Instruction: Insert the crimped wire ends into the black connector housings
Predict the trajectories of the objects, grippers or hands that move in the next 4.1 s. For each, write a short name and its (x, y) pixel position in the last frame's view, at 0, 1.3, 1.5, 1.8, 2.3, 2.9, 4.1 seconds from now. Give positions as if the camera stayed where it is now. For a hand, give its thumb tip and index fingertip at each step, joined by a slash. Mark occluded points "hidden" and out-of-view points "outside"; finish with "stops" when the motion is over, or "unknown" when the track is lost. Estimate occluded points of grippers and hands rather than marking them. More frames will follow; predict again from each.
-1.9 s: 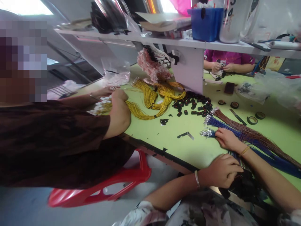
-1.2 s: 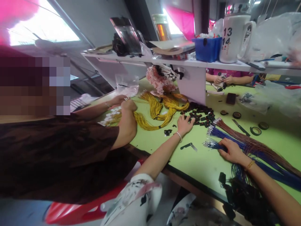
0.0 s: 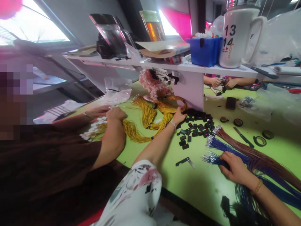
black connector housing: hidden (194, 153) (203, 157) (209, 161) (212, 163) (212, 165) (210, 166)
blue crimped wire: hidden (229, 163) (223, 162) (219, 164) (219, 165) (218, 167) (221, 168)
left hand: (187, 115)/(184, 108) (196, 156)/(194, 147) (205, 161)/(203, 150) (210, 164)/(210, 155) (211, 165)/(212, 157) (214, 169)/(212, 162) (214, 170)/(212, 163)
right hand: (223, 166)/(221, 163) (226, 162)/(228, 165) (221, 161)/(222, 161) (217, 167)/(218, 168) (218, 169)/(219, 170) (217, 171)/(217, 173) (215, 145)/(215, 145)

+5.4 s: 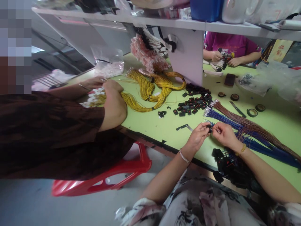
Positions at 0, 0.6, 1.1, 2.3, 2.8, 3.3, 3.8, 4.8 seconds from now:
brown crimped wire: hidden hidden hidden (217, 115) (219, 127) (217, 129) hidden hidden
left hand: (211, 130)/(209, 124) (209, 129)/(209, 125) (211, 130)/(210, 127) (212, 127)/(211, 123) (211, 127)/(211, 124) (214, 129)/(213, 125) (241, 176)/(253, 177) unknown
right hand: (214, 131)/(215, 133) (214, 131)/(214, 132) (212, 133)/(214, 135) (214, 117)/(215, 119) (218, 128)/(219, 130) (216, 130)/(217, 133) (217, 127)/(217, 127) (213, 128)/(214, 129)

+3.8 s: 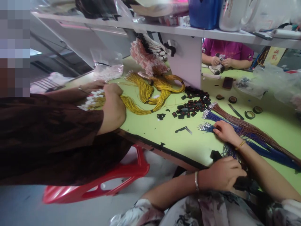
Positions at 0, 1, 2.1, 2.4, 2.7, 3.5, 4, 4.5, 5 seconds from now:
blue crimped wire: (215, 129) (214, 128) (214, 132) (213, 132) (213, 132) (220, 133) hidden hidden hidden
dark blue crimped wire: hidden hidden hidden hidden hidden (216, 115) (217, 128) (215, 130) (214, 131)
right hand: (215, 129)/(216, 129) (212, 130)/(212, 131) (213, 135)/(214, 137) (212, 134)/(212, 136) (212, 135)/(213, 138) (215, 115)/(215, 117) (215, 128)/(216, 130) (215, 132)/(215, 133) (213, 132)/(213, 134)

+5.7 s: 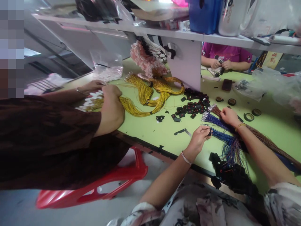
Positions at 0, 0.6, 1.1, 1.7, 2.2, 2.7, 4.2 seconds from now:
brown crimped wire: (222, 114) (218, 110) (217, 125) (217, 131) (215, 132) (214, 133) hidden
left hand: (212, 129)/(209, 129) (211, 130)/(209, 129) (210, 130)/(208, 128) (210, 130)/(208, 128) (210, 131)/(208, 129) (210, 132)/(208, 130) (234, 172)/(239, 172)
right hand: (220, 113)/(221, 115) (218, 111)/(218, 113) (215, 126)/(216, 129) (215, 132)/(217, 134) (214, 132)/(215, 134) (213, 133)/(214, 136) (215, 131)/(214, 131)

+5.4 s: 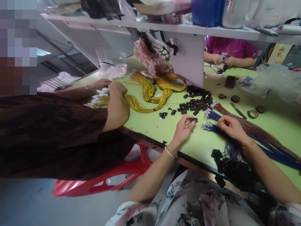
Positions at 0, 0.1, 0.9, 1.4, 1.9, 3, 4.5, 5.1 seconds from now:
black connector housing: (194, 120) (202, 123) (211, 128) (210, 129) (210, 130) (213, 128) stops
blue crimped wire: (220, 122) (219, 124) (217, 129) (215, 130) (220, 133) (223, 132) hidden hidden
dark blue crimped wire: hidden hidden hidden hidden (218, 118) (217, 109) (218, 131) (221, 134)
left hand: (196, 121)/(194, 118) (204, 125)/(201, 122) (210, 129)/(210, 125) (212, 130)/(209, 127) (212, 131)/(210, 128) (214, 128)/(211, 123) stops
right hand: (219, 124)/(219, 125) (218, 125)/(218, 126) (216, 130)/(219, 134) (214, 132)/(215, 135) (218, 121)/(218, 120) (216, 109)/(217, 111) (216, 133)/(217, 133) (217, 126)/(218, 128)

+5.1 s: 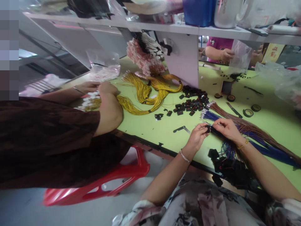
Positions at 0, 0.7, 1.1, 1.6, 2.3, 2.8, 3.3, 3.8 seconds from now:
black connector housing: hidden hidden hidden hidden hidden hidden (188, 119) (197, 121)
blue crimped wire: hidden hidden hidden hidden hidden (214, 127) (217, 125) (218, 121)
left hand: (209, 129)/(207, 125) (208, 129)/(207, 125) (209, 130)/(207, 125) (210, 131)/(209, 127) (233, 169)/(242, 166) (194, 115)/(195, 114) (189, 123)/(191, 123) (199, 119)/(197, 115)
right hand: (213, 126)/(214, 128) (215, 129)/(216, 132) (215, 128)/(217, 131) (214, 131)/(214, 134) (212, 128)/(214, 128) (213, 128)/(215, 130) (218, 126)/(218, 128) (217, 121)/(218, 124)

